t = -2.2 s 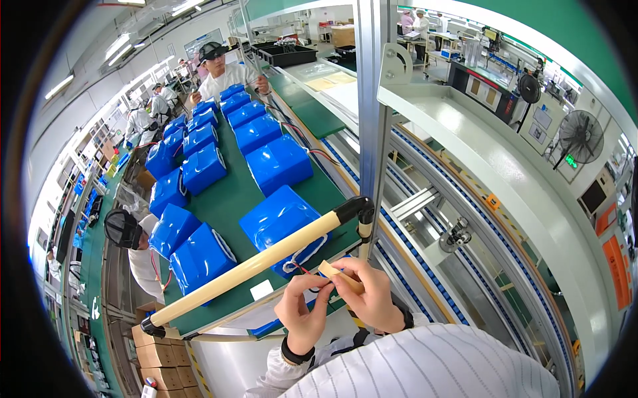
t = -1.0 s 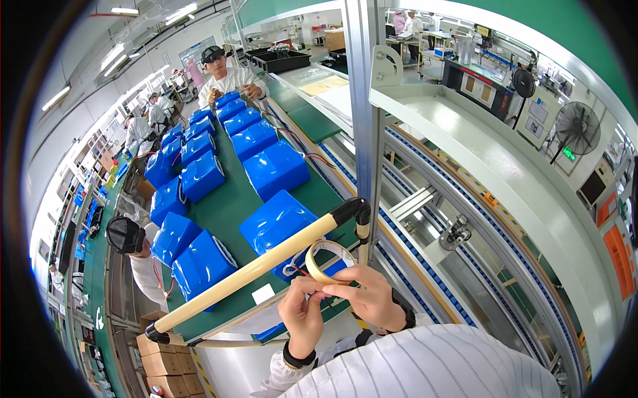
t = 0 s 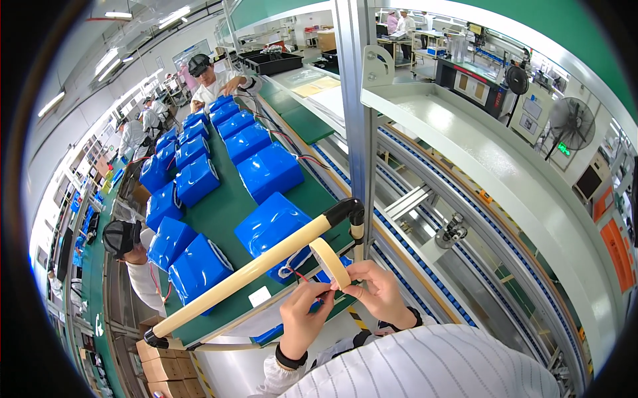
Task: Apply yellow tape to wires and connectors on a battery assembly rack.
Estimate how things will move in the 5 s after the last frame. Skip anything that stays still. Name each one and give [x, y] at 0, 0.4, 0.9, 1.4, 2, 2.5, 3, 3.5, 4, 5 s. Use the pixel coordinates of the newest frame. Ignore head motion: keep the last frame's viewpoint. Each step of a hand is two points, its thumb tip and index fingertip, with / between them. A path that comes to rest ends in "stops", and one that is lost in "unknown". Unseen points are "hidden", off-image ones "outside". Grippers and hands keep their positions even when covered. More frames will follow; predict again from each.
roll of yellow tape: [330, 264] [339, 298] [347, 301] [341, 278] [336, 263] [325, 301] [350, 300] [363, 300] [349, 292] [345, 275]
left hand: [331, 294]/[328, 288] [321, 287]/[315, 280] [311, 282]/[305, 279] [323, 292]/[319, 286] [334, 297]/[333, 291] [329, 290]/[321, 279] [322, 288]/[318, 283] [324, 288]/[320, 286] [322, 289]/[316, 285] [331, 294]/[322, 288]
right hand: [343, 291]/[342, 270] [342, 333]/[344, 312] [348, 328]/[357, 320] [343, 305]/[336, 294] [343, 284]/[334, 280] [341, 318]/[339, 313] [351, 336]/[336, 310] [363, 301]/[361, 298] [345, 304]/[349, 299] [335, 290]/[337, 286]

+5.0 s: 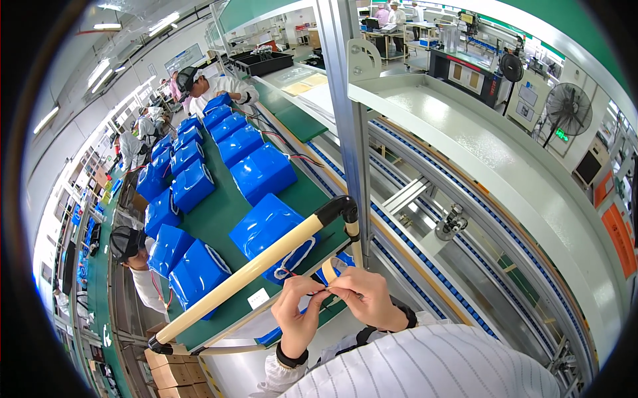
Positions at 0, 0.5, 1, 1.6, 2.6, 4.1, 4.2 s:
roll of yellow tape: [340, 274] [332, 266] [323, 265] [328, 263] [350, 288] [339, 280] [339, 281]
left hand: [327, 293]/[318, 288] [325, 291]/[319, 293] [324, 294]/[323, 294] [327, 292]/[324, 287] [327, 285]/[323, 281] [313, 285]/[318, 280] [314, 286]/[319, 281]
right hand: [331, 289]/[333, 286] [334, 291]/[333, 276] [337, 291]/[336, 279] [342, 293]/[334, 286] [351, 305]/[349, 294] [330, 286]/[322, 269] [329, 285]/[323, 268]

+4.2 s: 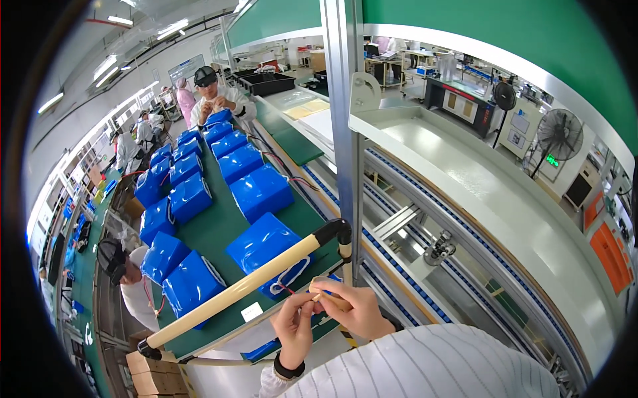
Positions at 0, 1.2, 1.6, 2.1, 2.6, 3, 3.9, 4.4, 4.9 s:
roll of yellow tape: [332, 298] [329, 293] [330, 292] [318, 282] [325, 283] [314, 286] [334, 303] [338, 314] [342, 319]
left hand: [308, 301]/[312, 297] [318, 302]/[315, 302] [317, 305]/[311, 303] [322, 309]/[317, 309] [323, 313]/[317, 311] [321, 313]/[319, 305] [313, 303]/[310, 297] [316, 306]/[315, 297] [310, 307]/[309, 298]
right hand: [323, 301]/[318, 284] [325, 305]/[323, 299] [327, 304]/[325, 288] [331, 305]/[326, 295] [331, 308]/[328, 299] [330, 309]/[325, 300] [338, 326]/[338, 317] [337, 332]/[341, 321] [343, 337]/[347, 326]

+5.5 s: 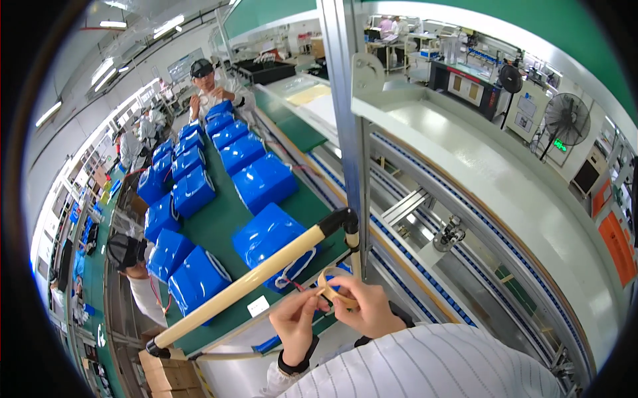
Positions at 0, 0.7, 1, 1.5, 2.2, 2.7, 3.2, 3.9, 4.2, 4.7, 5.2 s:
roll of yellow tape: [339, 287] [334, 292] [339, 288] [345, 288] [336, 278] [335, 278] [328, 287] [330, 267] [339, 267] [345, 270] [340, 286]
left hand: [316, 298]/[320, 290] [316, 297]/[318, 298] [323, 300]/[319, 299] [327, 301]/[320, 301] [322, 297]/[318, 298] [323, 295]/[322, 298] [323, 297]/[321, 296] [332, 296]/[333, 289] [333, 290]/[331, 284] [340, 295]/[335, 285] [335, 290]/[328, 281]
right hand: [334, 301]/[334, 283] [329, 302]/[326, 294] [332, 301]/[330, 293] [337, 303]/[336, 294] [333, 298]/[332, 289] [334, 297]/[333, 289] [333, 300]/[331, 267] [344, 301]/[342, 282] [340, 302]/[341, 286] [346, 299]/[348, 296] [347, 323]/[353, 307]

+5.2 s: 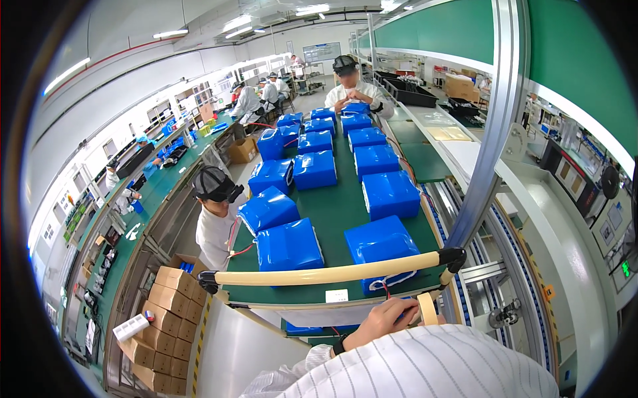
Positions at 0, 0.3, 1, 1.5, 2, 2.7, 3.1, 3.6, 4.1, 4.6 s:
roll of yellow tape: [427, 310] [423, 322] [423, 325] [424, 330] [423, 313] [426, 296] [424, 298] [425, 296] [427, 320] [419, 332]
left hand: [415, 313]/[415, 302] [402, 308]/[405, 300] [401, 308]/[402, 303] [401, 310]/[400, 305] [398, 307]/[396, 303] [400, 311]/[401, 311] [404, 317]/[403, 313] [406, 320]/[407, 317] [405, 316]/[408, 309] [396, 310]/[396, 305]
right hand: [414, 344]/[426, 332] [413, 343]/[419, 329] [414, 336]/[423, 332] [409, 343]/[421, 339] [410, 332]/[420, 325] [407, 319]/[413, 311] [415, 319]/[424, 306] [419, 326]/[442, 300] [409, 346]/[420, 319] [412, 363]/[418, 344]

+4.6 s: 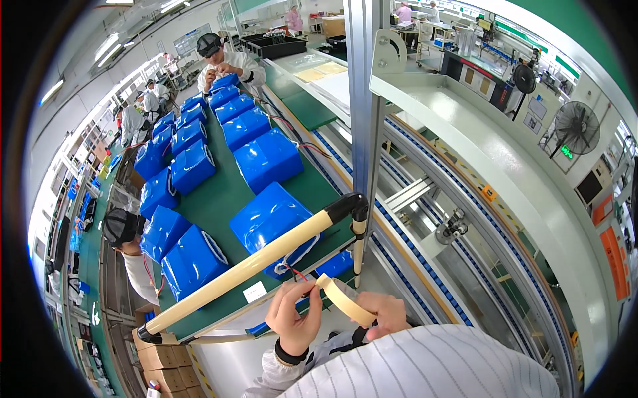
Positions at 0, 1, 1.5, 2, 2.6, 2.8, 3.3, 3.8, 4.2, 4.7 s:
roll of yellow tape: [349, 302] [328, 265] [341, 261] [339, 269] [336, 272] [338, 269] [336, 280] [352, 258] [359, 268] [340, 293]
red and black battery wires with connector: [301, 277] [300, 275] [300, 276] [299, 274] [303, 277] [306, 278] [304, 277] [307, 282] [307, 282] [305, 289]
left hand: [315, 287]/[310, 284] [316, 288]/[315, 287] [327, 291]/[324, 283] [320, 293]/[313, 289] [314, 296]/[308, 288] [320, 298]/[314, 292] [311, 302]/[316, 301] [314, 307]/[313, 310] [281, 306]/[279, 304] [327, 338]/[316, 333]
right hand: [358, 339]/[356, 315] [328, 289]/[327, 277] [335, 283]/[333, 273] [330, 295]/[328, 277] [326, 293]/[324, 289] [328, 296]/[326, 288] [330, 299]/[329, 295] [359, 266]/[358, 263] [355, 275]/[355, 264] [325, 315]/[328, 304]

